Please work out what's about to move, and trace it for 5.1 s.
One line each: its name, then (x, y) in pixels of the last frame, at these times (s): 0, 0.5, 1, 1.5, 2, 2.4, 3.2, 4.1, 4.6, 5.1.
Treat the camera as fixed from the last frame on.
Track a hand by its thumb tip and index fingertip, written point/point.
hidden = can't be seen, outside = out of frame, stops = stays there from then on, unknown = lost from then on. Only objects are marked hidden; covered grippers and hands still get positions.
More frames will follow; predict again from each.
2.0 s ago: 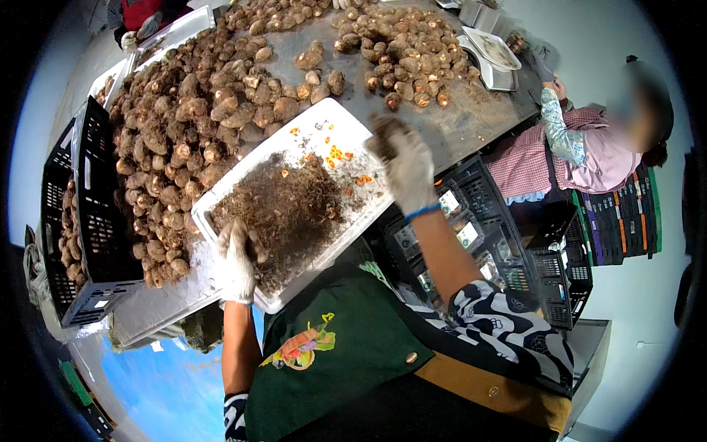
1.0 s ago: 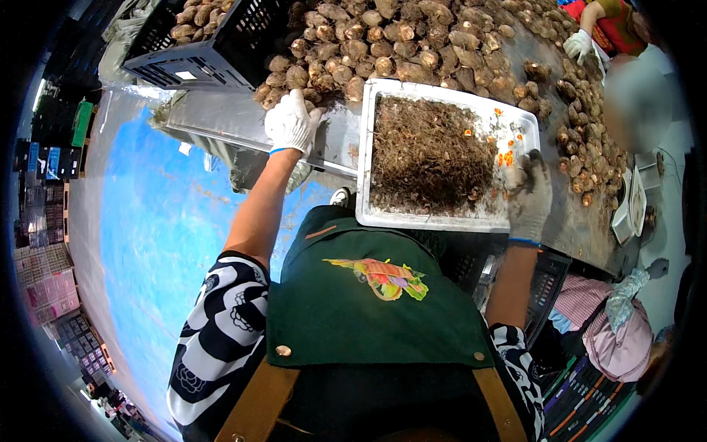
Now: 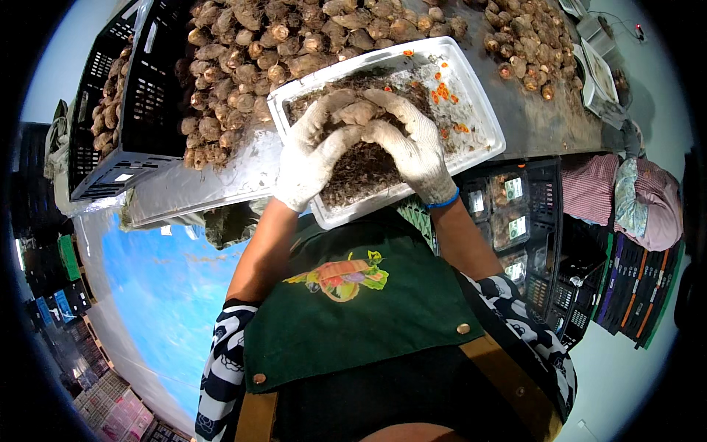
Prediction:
brown taro root: (355, 113) (360, 120) (362, 129) (347, 114) (375, 115) (388, 113) (382, 112) (368, 125) (356, 121) (359, 113)
left hand: (356, 131)/(352, 99) (358, 140)/(349, 108) (358, 148)/(350, 118) (350, 137)/(333, 98) (373, 125)/(371, 108) (355, 118)/(356, 114) (347, 118)/(346, 115) (375, 146)/(359, 106) (360, 137)/(347, 101) (352, 133)/(351, 95)
right hand: (373, 124)/(369, 99) (399, 99)/(380, 101) (378, 115)/(374, 114) (379, 128)/(374, 111) (375, 128)/(387, 98) (386, 127)/(396, 95) (380, 127)/(387, 101) (385, 109)/(380, 104) (361, 125)/(366, 117) (381, 136)/(384, 95)

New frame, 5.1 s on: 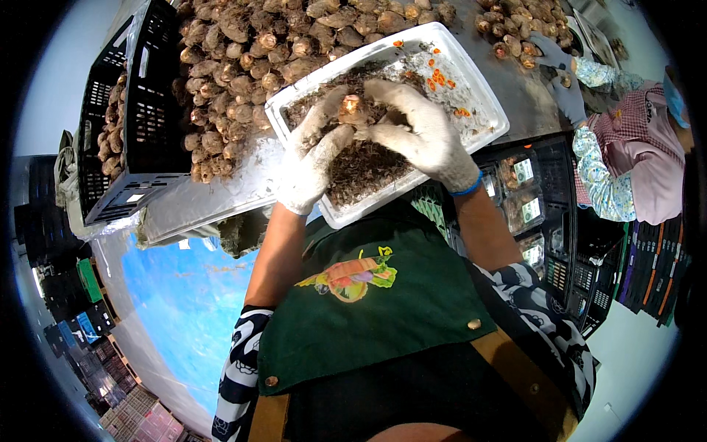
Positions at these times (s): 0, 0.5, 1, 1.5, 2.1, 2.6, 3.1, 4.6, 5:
brown taro root: (352, 110) (363, 118) (370, 120) (370, 117) (383, 109) (368, 112) (363, 118) hidden hidden
left hand: (347, 131)/(342, 94) (345, 110)/(346, 101) (353, 107)/(352, 96) (344, 104)/(346, 100) (346, 104)/(343, 92) (352, 118)/(358, 93) (357, 129)/(351, 93) (244, 144)/(231, 142) (245, 146)/(222, 138)
right hand: (375, 131)/(373, 89) (357, 137)/(365, 103) (368, 136)/(379, 89) (366, 135)/(373, 100) (398, 109)/(386, 94) (391, 111)/(392, 88) (403, 104)/(385, 97) (444, 84)/(429, 80) (422, 100)/(404, 95)

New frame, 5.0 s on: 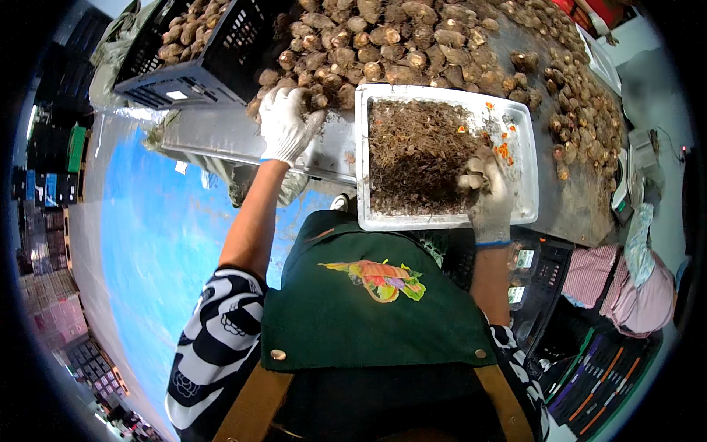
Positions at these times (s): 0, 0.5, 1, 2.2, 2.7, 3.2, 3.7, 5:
brown taro root with pale tip: (314, 102) (451, 144) (442, 159) (452, 150) (465, 140) (457, 143) stops
left hand: (319, 111)/(303, 92) (430, 146)/(434, 121) (440, 132)/(449, 134) (445, 127)/(449, 130) (452, 147)/(453, 140) (462, 156)/(470, 128) (436, 117)/(430, 134) (444, 144)/(445, 134)
right hand: (492, 161)/(479, 149) (471, 155)/(451, 136) (456, 161)/(443, 146) (469, 159)/(460, 139) (470, 155)/(469, 137) (481, 147)/(457, 136) (477, 152)/(458, 141) (450, 161)/(470, 135)

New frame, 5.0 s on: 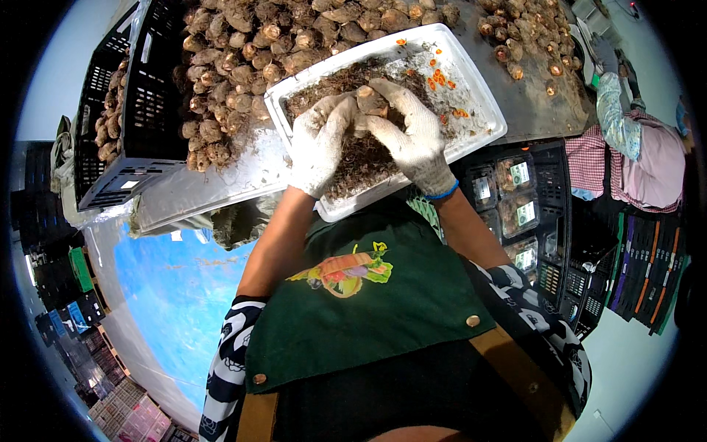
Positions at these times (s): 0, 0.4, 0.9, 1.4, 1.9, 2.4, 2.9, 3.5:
brown taro root with pale tip: (371, 102) (371, 108) (370, 107) (379, 100) (380, 103) (386, 108) (382, 106) (387, 101)
left hand: (355, 107)/(357, 96) (348, 104)/(347, 84) (339, 94)/(340, 85) (356, 110)/(358, 100) (365, 108)/(369, 94) (369, 105)/(371, 89) (361, 106)/(362, 99) (367, 101)/(372, 104)
right hand: (369, 121)/(378, 84) (366, 121)/(379, 86) (372, 123)/(377, 90) (377, 112)/(382, 86) (381, 117)/(385, 93) (374, 122)/(387, 84) (375, 122)/(382, 92) (384, 111)/(388, 89)

